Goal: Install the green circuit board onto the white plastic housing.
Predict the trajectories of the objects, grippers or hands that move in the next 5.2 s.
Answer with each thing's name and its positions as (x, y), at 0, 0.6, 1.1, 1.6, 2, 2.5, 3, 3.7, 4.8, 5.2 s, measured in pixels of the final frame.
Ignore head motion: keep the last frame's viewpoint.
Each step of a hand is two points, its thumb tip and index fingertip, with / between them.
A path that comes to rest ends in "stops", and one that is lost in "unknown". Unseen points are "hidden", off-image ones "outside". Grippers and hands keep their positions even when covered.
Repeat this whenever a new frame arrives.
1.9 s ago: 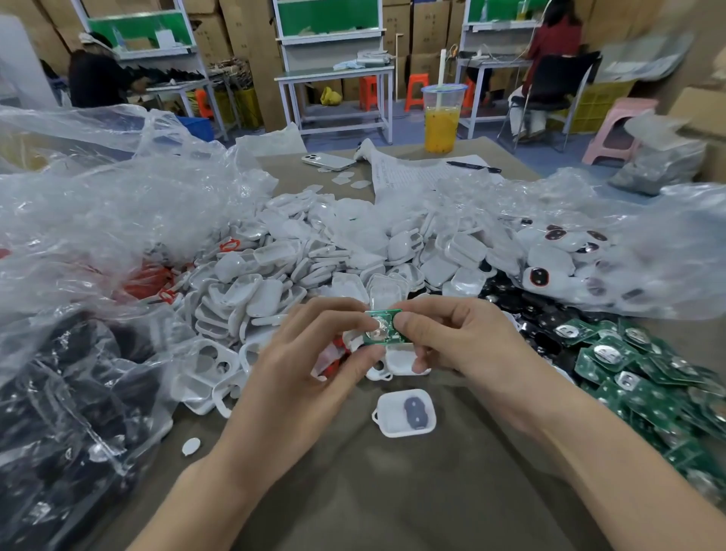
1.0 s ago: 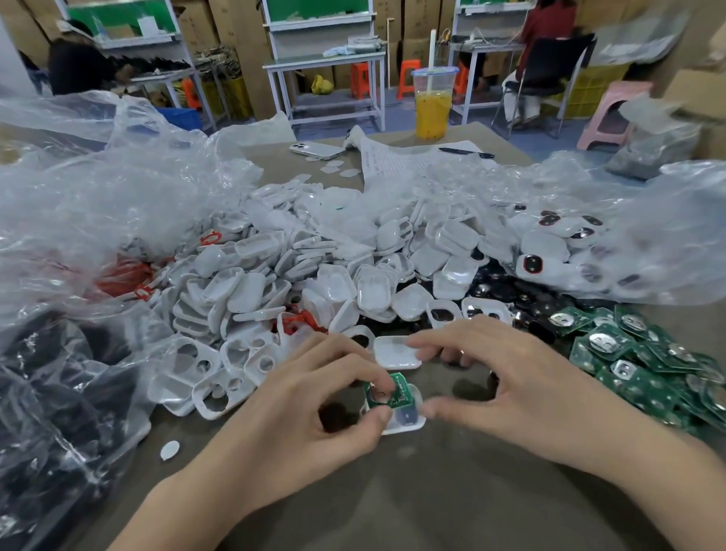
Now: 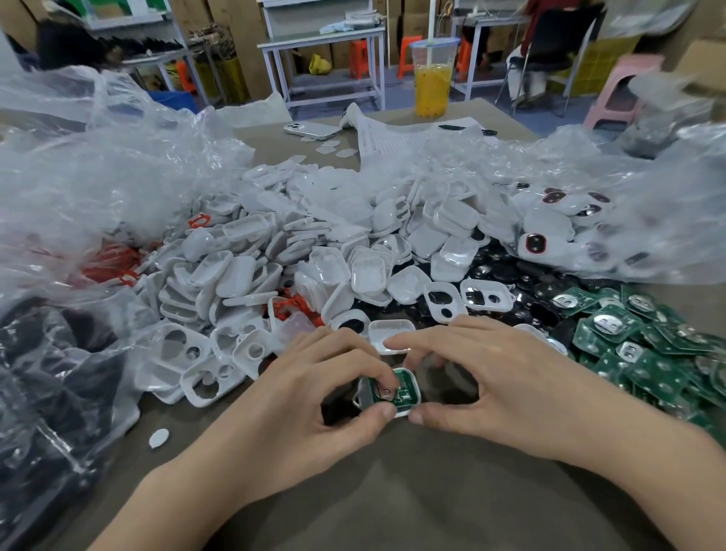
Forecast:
left hand: (392, 406)/(396, 392) (390, 401)/(397, 388) (392, 400)/(396, 391) (390, 401)/(397, 390) (386, 394)/(396, 393) (335, 371)/(368, 384) (337, 376)/(360, 404) (352, 386)/(374, 414) (367, 388)/(386, 399) (359, 383)/(386, 401)
right hand: (407, 418)/(380, 342) (407, 420)/(383, 345) (410, 422)/(388, 353) (404, 419)/(401, 391) (403, 419)/(405, 399) (408, 422)/(398, 386) (402, 424)/(396, 398) (406, 423)/(395, 399) (404, 422)/(401, 406) (404, 420)/(398, 407)

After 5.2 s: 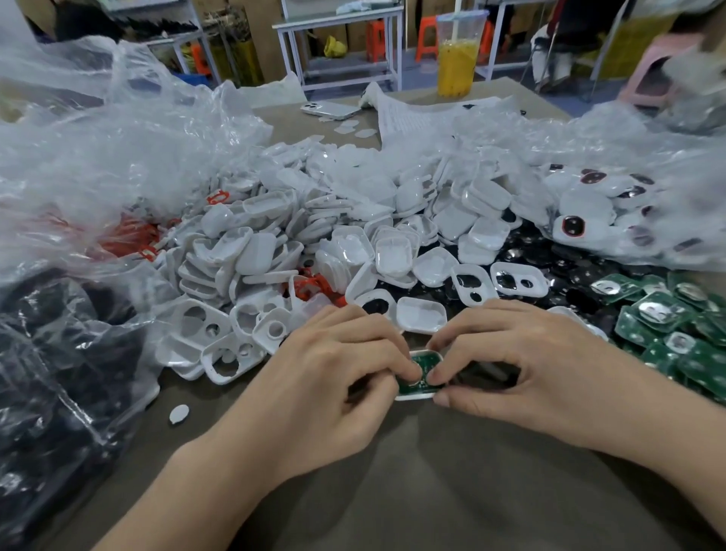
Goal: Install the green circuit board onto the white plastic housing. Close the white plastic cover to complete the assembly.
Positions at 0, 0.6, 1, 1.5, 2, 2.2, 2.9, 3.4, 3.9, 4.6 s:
white plastic cover: (421, 315) (421, 315) (421, 315) (427, 308) (420, 290) (423, 285) (421, 274) (421, 279) (422, 273) (416, 273)
left hand: (388, 366)/(415, 386) (359, 331)/(391, 335) (355, 308)/(376, 301) (350, 282)/(366, 276) (425, 290)/(425, 276) (420, 290)/(421, 282) (388, 265)/(409, 248) (377, 263)/(412, 250) (409, 283)/(419, 250) (382, 279)/(409, 246)
right hand: (437, 405)/(428, 392) (435, 403)/(429, 379) (453, 314)/(449, 311) (435, 302)/(442, 301) (441, 281)/(423, 270) (439, 279)/(415, 268) (452, 269)/(424, 248) (438, 276)/(422, 262) (441, 270)/(426, 266) (453, 266)/(421, 268)

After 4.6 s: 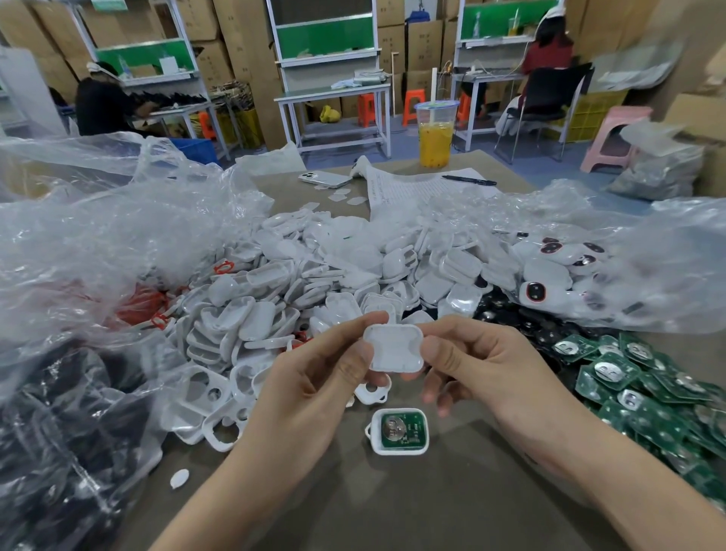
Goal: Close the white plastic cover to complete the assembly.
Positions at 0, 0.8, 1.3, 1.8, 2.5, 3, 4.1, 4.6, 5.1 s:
white plastic cover: (394, 348) (381, 351) (386, 365) (379, 379) (394, 425) (398, 430) (379, 399) stops
left hand: (366, 352)/(388, 323) (383, 351)/(392, 316) (401, 389)/(401, 317) (382, 406)/(379, 391) (391, 447)/(400, 429) (395, 452)/(403, 432) (383, 415)/(382, 405) (378, 419)/(385, 406) (378, 420)/(385, 405)
right hand: (422, 344)/(399, 342) (403, 369)/(402, 364) (407, 345)/(390, 351) (427, 339)/(416, 326) (406, 473)/(390, 355) (402, 464)/(381, 363) (412, 463)/(393, 426) stops

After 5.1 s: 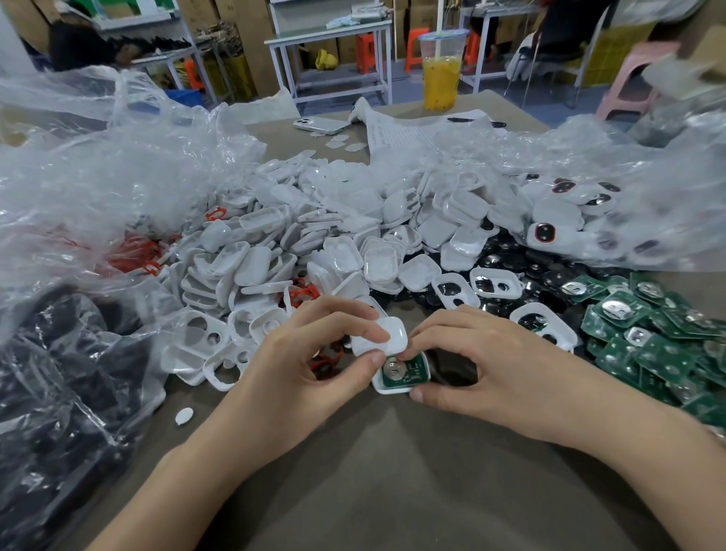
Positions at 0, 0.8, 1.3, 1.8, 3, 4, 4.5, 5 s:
green circuit board: (404, 370) (407, 368) (423, 376) (399, 369) (405, 370) (401, 372) stops
white plastic cover: (380, 336) (381, 338) (396, 362) (364, 319) hidden (359, 346) (359, 346) hidden
left hand: (378, 356)/(385, 342) (385, 357)/(388, 338) (398, 382)/(406, 362) (364, 335)/(366, 306) (405, 378)/(401, 361) (379, 348)/(381, 332) (366, 350)/(368, 334) (394, 380)/(390, 362)
right hand: (411, 396)/(393, 364) (411, 400)/(395, 329) (408, 398)/(384, 307) (417, 389)/(381, 300) (419, 393)/(382, 302) stops

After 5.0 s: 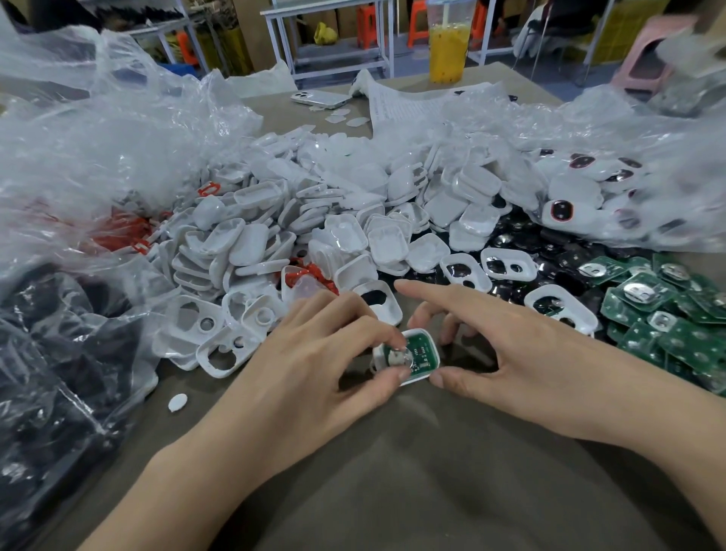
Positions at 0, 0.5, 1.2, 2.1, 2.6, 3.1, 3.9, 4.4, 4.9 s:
white plastic cover: hidden hidden (362, 328) (359, 310) (407, 352) stops
left hand: (401, 366)/(397, 346) (398, 366)/(394, 347) (369, 326)/(369, 312) (365, 329)/(363, 301) (412, 378)/(414, 348) (415, 377)/(425, 359) (429, 372)/(439, 355) (420, 376)/(434, 364) (418, 369)/(431, 359)
right hand: (427, 378)/(390, 286) (431, 376)/(387, 288) (432, 378)/(392, 284) (432, 378)/(395, 286) (434, 381)/(396, 280) (431, 377)/(396, 284) (427, 368)/(400, 293) (422, 366)/(399, 291) (422, 367)/(398, 301)

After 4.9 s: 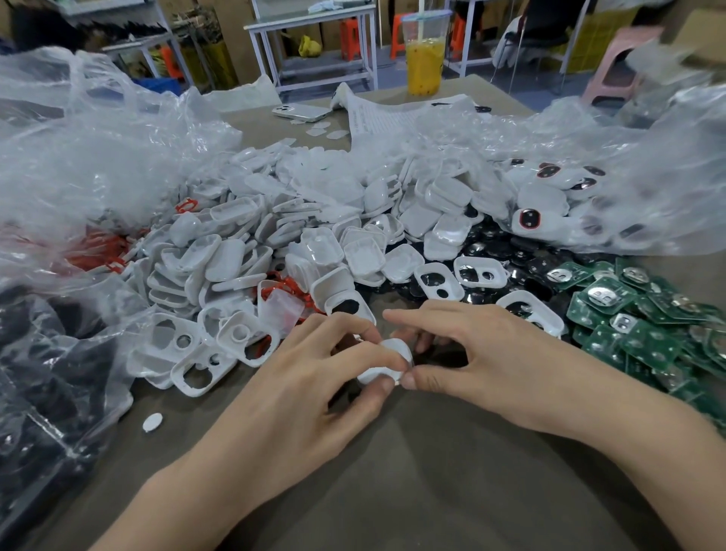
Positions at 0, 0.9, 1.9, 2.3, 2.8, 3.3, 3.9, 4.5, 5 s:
left hand: (390, 379)/(404, 369) (383, 376)/(397, 369) (392, 378)/(399, 377) (396, 376)/(400, 374) (389, 381)/(405, 373) (291, 362)/(318, 353) (364, 386)/(370, 380) (375, 385)/(373, 385) (323, 330)/(346, 324)
right hand: (395, 377)/(372, 313) (395, 380)/(371, 331) (397, 377)/(374, 290) (397, 374)/(373, 299) (396, 368)/(370, 303) (399, 380)/(382, 370) (399, 379)/(384, 359) (397, 377)/(386, 365) (393, 397)/(390, 368)

